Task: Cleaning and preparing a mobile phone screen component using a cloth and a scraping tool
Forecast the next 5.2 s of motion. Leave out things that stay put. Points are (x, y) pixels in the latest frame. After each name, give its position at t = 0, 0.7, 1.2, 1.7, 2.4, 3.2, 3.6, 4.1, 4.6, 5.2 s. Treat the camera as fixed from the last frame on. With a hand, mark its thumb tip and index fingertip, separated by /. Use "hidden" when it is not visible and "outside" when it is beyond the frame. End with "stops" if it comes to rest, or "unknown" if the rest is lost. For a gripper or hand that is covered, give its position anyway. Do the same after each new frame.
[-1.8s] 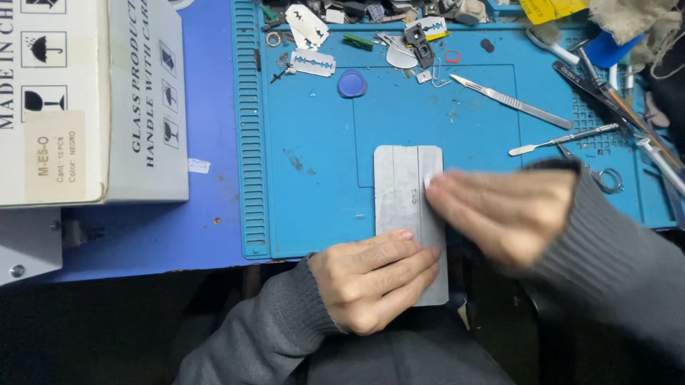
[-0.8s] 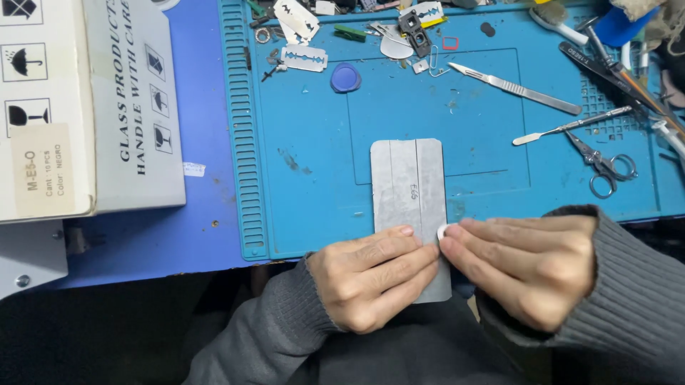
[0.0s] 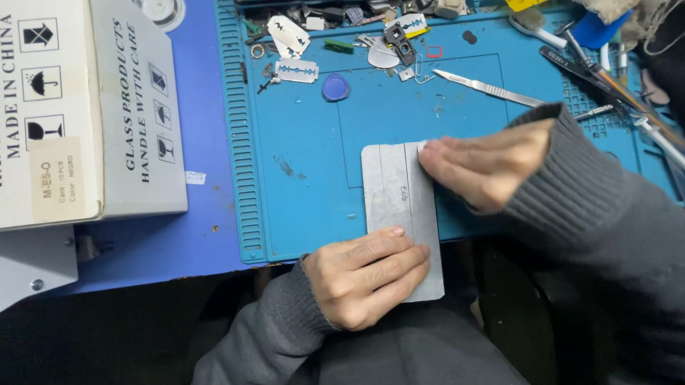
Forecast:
flat silver scraping tool with holes: (425, 148) (423, 198) (408, 152) (418, 231) (399, 189) (404, 230) (392, 174) (399, 231) (381, 170) (384, 167)
left hand: (414, 268)/(426, 264) (413, 270)/(425, 265) (419, 272)/(410, 278) (421, 268)/(411, 278) (411, 265)/(402, 281) (412, 263)/(401, 281) (408, 269)/(404, 281) (409, 272)/(408, 281) (398, 268)/(402, 281) (404, 270)/(406, 278)
right hand: (448, 171)/(422, 157) (454, 228)/(424, 207) (432, 176)/(403, 160) (445, 260)/(419, 241) (431, 232)/(401, 199) (428, 242)/(403, 222) (425, 202)/(392, 183) (424, 254)/(404, 239) (410, 191)/(383, 176) (408, 191)/(382, 173)

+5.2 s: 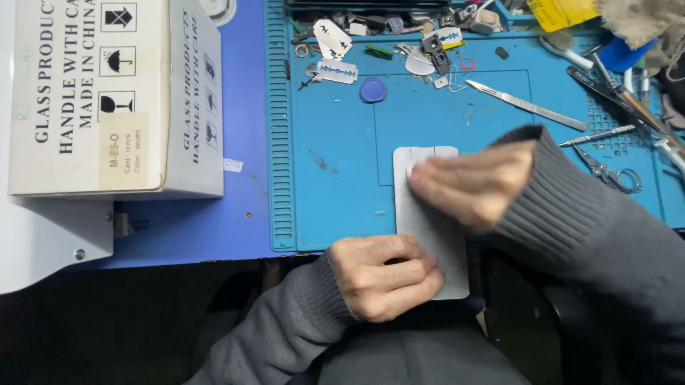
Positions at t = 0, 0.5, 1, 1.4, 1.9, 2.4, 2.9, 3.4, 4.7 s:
flat silver scraping tool with holes: (413, 170) (405, 163) (406, 221) (401, 152) (394, 191) (401, 219) (399, 180) (401, 150) (407, 209)
left hand: (434, 267)/(434, 276) (433, 281)/(433, 285) (436, 269)/(427, 282) (435, 268)/(432, 279) (435, 272)/(424, 286) (436, 265)/(424, 286) (441, 282)/(441, 281) (443, 270)/(444, 277) (442, 262)/(426, 282)
right hand: (436, 194)/(410, 176) (438, 186)/(406, 168) (422, 242)/(408, 227) (428, 165)/(402, 153) (415, 226)/(391, 200) (424, 241)/(405, 228) (421, 206)/(395, 188) (420, 165)/(399, 154) (428, 230)/(408, 216)

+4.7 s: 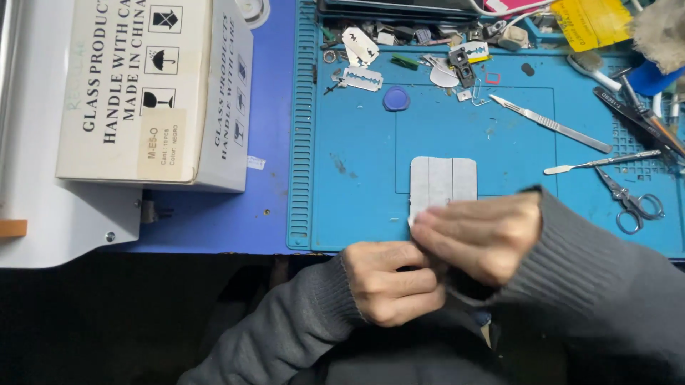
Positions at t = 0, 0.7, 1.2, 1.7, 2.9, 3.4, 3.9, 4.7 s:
flat silver scraping tool with holes: (414, 220) (414, 164) (408, 176) (407, 180) (418, 231) (434, 234) (443, 195) (435, 192)
left hand: (445, 276)/(429, 294) (442, 280)/(441, 288) (438, 281)/(437, 289) (439, 281)/(437, 288) (446, 279)/(436, 293) (451, 280)/(452, 288) (451, 283)/(447, 289) (448, 284)/(445, 287)
right hand: (433, 242)/(415, 227) (434, 186)/(409, 168) (434, 195)/(405, 180) (435, 208)/(401, 185) (441, 254)/(420, 240) (446, 258)/(436, 239) (459, 220)/(439, 199) (459, 215)/(433, 195)

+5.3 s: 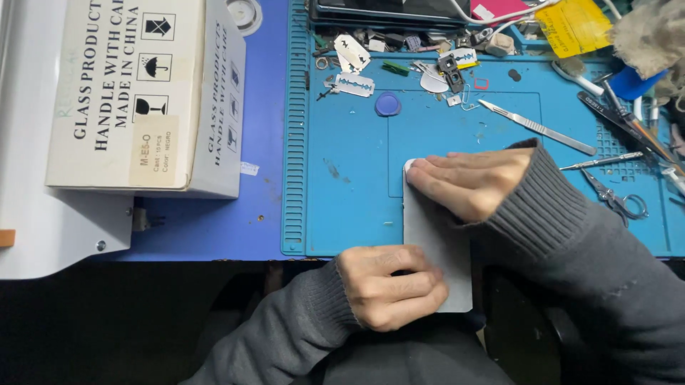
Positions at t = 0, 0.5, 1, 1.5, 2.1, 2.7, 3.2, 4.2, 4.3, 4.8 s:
flat silver scraping tool with holes: (411, 167) (406, 174) (410, 166) (419, 172) (442, 205) (447, 255) (446, 224) (445, 202) (447, 167) (441, 235)
right hand: (443, 180)/(408, 168) (430, 207)/(400, 184) (431, 184)/(407, 171) (448, 188)/(418, 175) (463, 238)/(440, 208) (470, 277)/(447, 261) (477, 249)/(442, 225) (470, 232)/(439, 208) (474, 197)/(444, 177) (454, 259)/(443, 239)

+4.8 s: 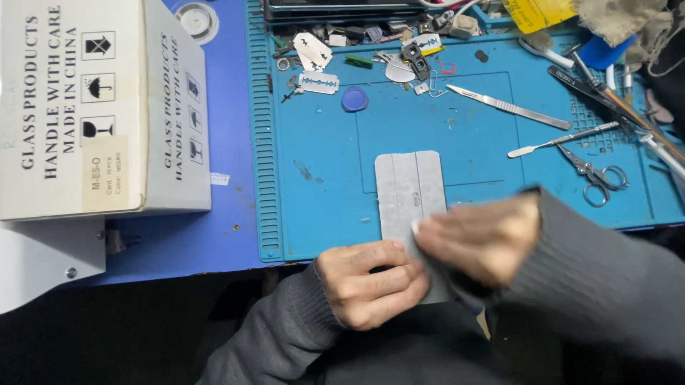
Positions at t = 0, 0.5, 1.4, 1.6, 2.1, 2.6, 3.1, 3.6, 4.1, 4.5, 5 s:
grey phone screen panel: (413, 227) (414, 227) (410, 232) (407, 235) (408, 235) (417, 233) (420, 231) (418, 230) (424, 236) (401, 238) (448, 215)
flat silver scraping tool with holes: (417, 227) (432, 206) (411, 183) (380, 226) (384, 245) (384, 197) (403, 262) (417, 278) (490, 211) (553, 153) (553, 154)
stained beige cloth: (627, 25) (627, 25) (627, 25) (627, 25) (627, 25) (627, 25) (627, 25) (627, 25) (627, 25) (627, 25) outside
left hand: (422, 278)/(423, 282) (423, 271)/(420, 282) (406, 294)/(422, 281) (390, 325)/(412, 302) (389, 325)/(404, 311) (397, 311)/(401, 311) (398, 307)/(400, 307) (394, 310)/(395, 309) (401, 301)/(405, 310) (400, 313)/(401, 310) (490, 276)/(534, 205)
right hand: (431, 250)/(420, 230) (462, 231)/(434, 212) (432, 206)/(409, 191) (413, 246)/(382, 229) (396, 229)/(374, 220) (409, 206)/(385, 201) (420, 311)/(393, 262) (440, 290)/(415, 288) (501, 186)/(476, 168) (559, 186)/(530, 166) (649, 38)/outside

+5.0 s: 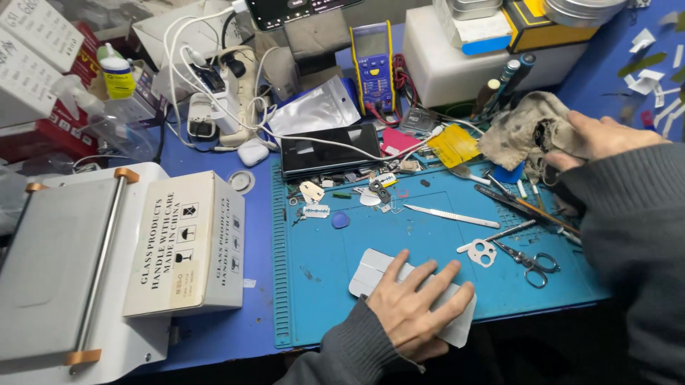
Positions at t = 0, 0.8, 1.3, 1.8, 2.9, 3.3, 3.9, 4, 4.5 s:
grey phone screen panel: (412, 297) (373, 269) (373, 272) (373, 266) (373, 274) stops
stained beige cloth: (532, 130) (537, 204) (542, 271) (486, 264) (449, 334) (430, 324) (444, 338) (446, 333) (452, 347)
left hand: (459, 349)/(469, 285) (411, 312)/(394, 246) (419, 276)/(417, 253) (393, 257)/(395, 245) (435, 354)/(427, 301) (402, 310)/(393, 256) (422, 315)/(383, 346) (415, 309)/(392, 338) (413, 315)/(391, 295)

